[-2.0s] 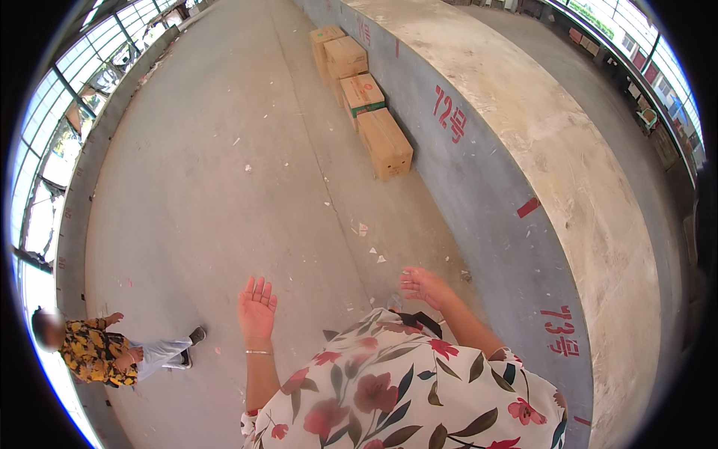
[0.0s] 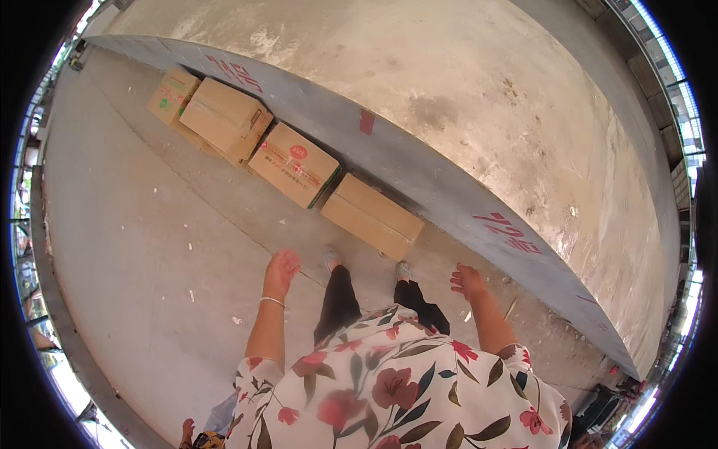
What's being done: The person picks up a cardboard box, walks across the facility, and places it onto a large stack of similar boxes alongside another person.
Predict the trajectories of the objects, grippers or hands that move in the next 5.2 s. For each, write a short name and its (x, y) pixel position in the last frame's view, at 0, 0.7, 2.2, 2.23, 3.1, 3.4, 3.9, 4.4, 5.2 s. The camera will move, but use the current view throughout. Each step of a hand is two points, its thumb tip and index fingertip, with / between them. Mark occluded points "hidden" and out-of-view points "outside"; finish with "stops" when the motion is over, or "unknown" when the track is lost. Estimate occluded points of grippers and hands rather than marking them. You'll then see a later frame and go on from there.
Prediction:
long plain taped cardboard box: (372, 217) (376, 222) (385, 264) (392, 263) (469, 367) (472, 392) (469, 400) (475, 419) outside
left hand: (281, 254)/(288, 249) (336, 210)/(330, 204) (329, 224)/(326, 214) (338, 225)/(336, 216) (516, 339)/(513, 336) (525, 372)/(519, 371) (527, 385)/(520, 385) (541, 404)/(532, 405) outside
right hand: (458, 264)/(455, 268) (418, 261)/(421, 264) (448, 301)/(448, 300) (453, 305)/(452, 304) (455, 441)/(456, 439) outside outside outside outside

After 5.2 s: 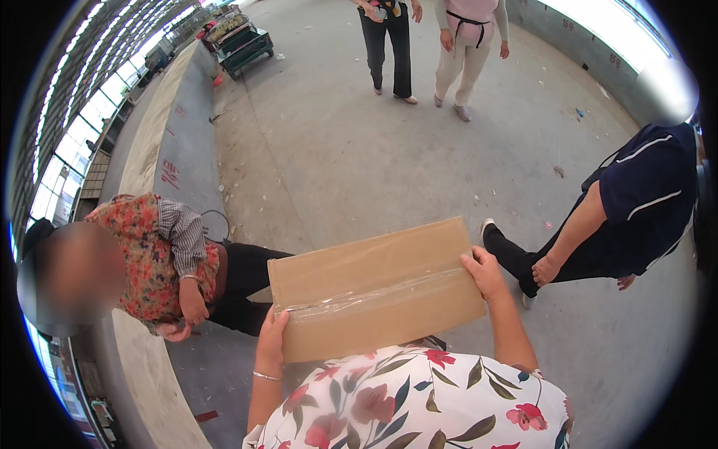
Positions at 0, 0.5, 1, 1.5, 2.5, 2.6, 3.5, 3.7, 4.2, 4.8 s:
long plain taped cardboard box: (375, 292) (387, 232) (371, 181) (358, 131) (349, 96) (347, 94) (340, 64) (343, 59) (342, 44) (336, 33)
left hand: (285, 312)/(288, 299) (302, 236)/(313, 229) (296, 189)/(304, 187) (291, 153)/(290, 149) (298, 105)/(301, 108) (297, 103)/(298, 107) (296, 76)/(296, 79) (303, 69)/(304, 73) (306, 52)/(306, 56) (304, 41)/(303, 45)
right hand: (463, 257)/(460, 250) (471, 212)/(470, 206) (448, 163)/(448, 159) (418, 108)/(416, 107) (400, 83)/(403, 83) (397, 81)/(399, 82) (378, 51)/(379, 53) (381, 46)/(384, 48) (377, 35)/(380, 35) (366, 23)/(367, 24)

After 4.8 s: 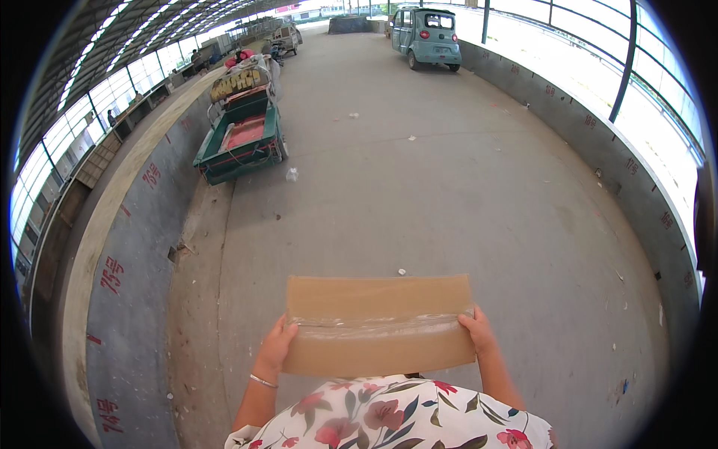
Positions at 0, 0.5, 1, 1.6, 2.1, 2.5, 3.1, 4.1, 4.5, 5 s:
long plain taped cardboard box: (379, 326) (409, 272) (422, 220) (421, 170) (426, 155) (419, 137) (403, 110) (403, 88) (392, 81) (393, 76)
left hand: (294, 326)/(294, 312) (341, 270)/(336, 262) (363, 212)/(357, 207) (372, 171)/(365, 167) (382, 151)/(377, 151) (378, 132)/(375, 134) (369, 109)/(363, 109) (373, 86)/(369, 89) (366, 78)/(362, 80) (369, 74)/(365, 77)
right hand: (460, 317)/(460, 300) (480, 273)/(480, 260) (484, 231)/(483, 224) (470, 172)/(467, 168) (470, 159)/(470, 157) (461, 140)/(462, 139) (438, 109)/(437, 108) (434, 89)/(435, 89) (419, 81)/(419, 82) (417, 75)/(417, 77)

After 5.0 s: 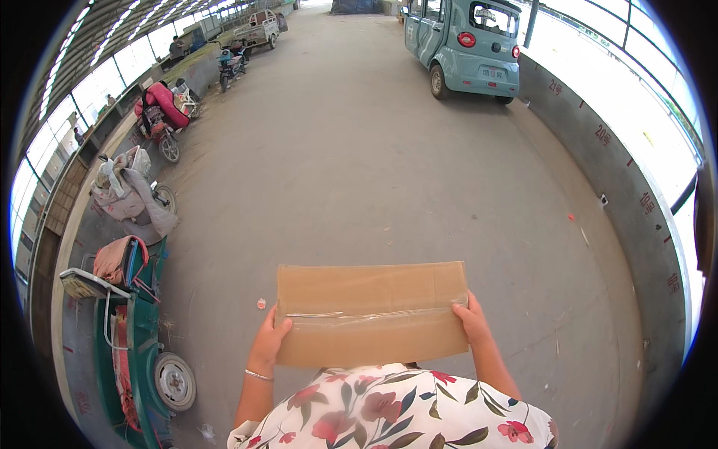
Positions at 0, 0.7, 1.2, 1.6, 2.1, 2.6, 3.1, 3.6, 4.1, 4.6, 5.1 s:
long plain taped cardboard box: (372, 314) (378, 234) (346, 193) (352, 163) (356, 131) (349, 114) (355, 94) (366, 81) (357, 73) (354, 61) (366, 59)
left hand: (289, 322)/(286, 302) (307, 229)/(306, 218) (283, 204)/(279, 197) (296, 174)/(291, 171) (306, 135)/(304, 134) (305, 114)/(305, 115) (315, 95)/(313, 96) (330, 82)/(330, 83) (326, 72)/(325, 73) (325, 60)/(324, 61) (339, 58)/(338, 60)
right hand: (454, 307)/(454, 286) (453, 247)/(455, 232) (409, 184)/(409, 176) (409, 155)/(406, 149) (408, 127)/(409, 124) (395, 114)/(397, 112) (395, 92)/(398, 91) (401, 80)/(405, 80) (390, 72)/(393, 73) (383, 61)/(385, 62) (393, 59)/(395, 60)

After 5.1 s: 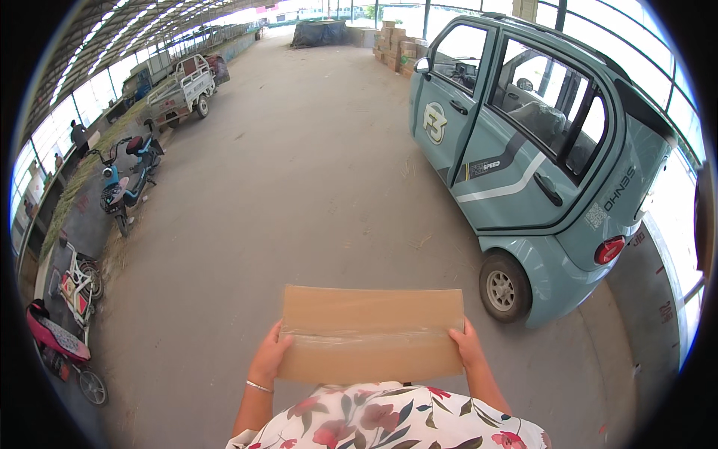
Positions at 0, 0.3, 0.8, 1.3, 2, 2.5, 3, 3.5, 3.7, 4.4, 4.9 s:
long plain taped cardboard box: (371, 335) (372, 284) (353, 233) (356, 183) (355, 137) (352, 111) (359, 101) (361, 87) (360, 85) (364, 76) (365, 68)
left hand: (291, 338)/(288, 320) (297, 280)/(296, 266) (286, 231)/(287, 224) (297, 185)/(296, 182) (311, 132)/(311, 132) (313, 109)/(313, 110) (325, 98)/(325, 102) (333, 84)/(333, 87) (333, 82)/(334, 85) (339, 73)/(338, 76) (342, 66)/(342, 69)
right hand: (449, 331)/(450, 313) (449, 291)/(451, 275) (419, 233)/(421, 224) (411, 179)/(413, 175) (401, 140)/(405, 138) (389, 112)/(392, 111) (391, 101)/(395, 101) (390, 88)/(395, 89) (387, 86)/(391, 86) (387, 75)/(390, 77) (386, 69)/(390, 69)

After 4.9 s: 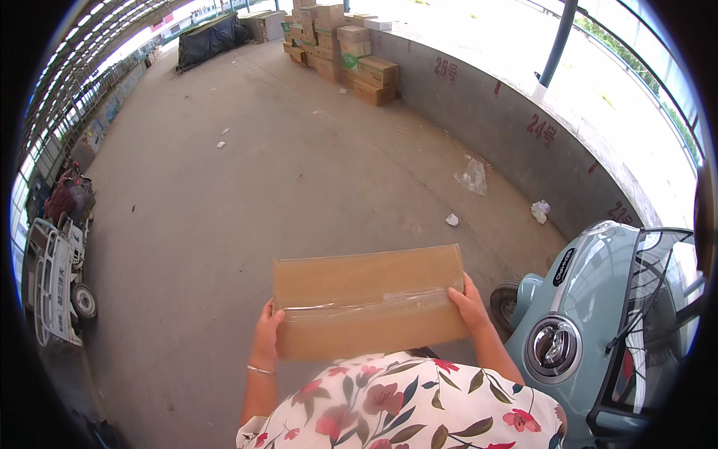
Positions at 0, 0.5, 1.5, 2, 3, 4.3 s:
long plain taped cardboard box: (370, 303) (339, 250) (332, 137) (325, 118) (343, 77) (357, 57)
left hand: (282, 311)/(282, 298) (263, 267)/(264, 259) (276, 139)/(278, 140) (275, 122)/(278, 122) (307, 76)/(310, 78) (329, 53)/(331, 56)
right hand: (450, 292)/(454, 267) (411, 236)/(413, 218) (385, 135)/(392, 130) (370, 115)/(375, 112) (377, 77)/(384, 76) (383, 58)/(389, 59)

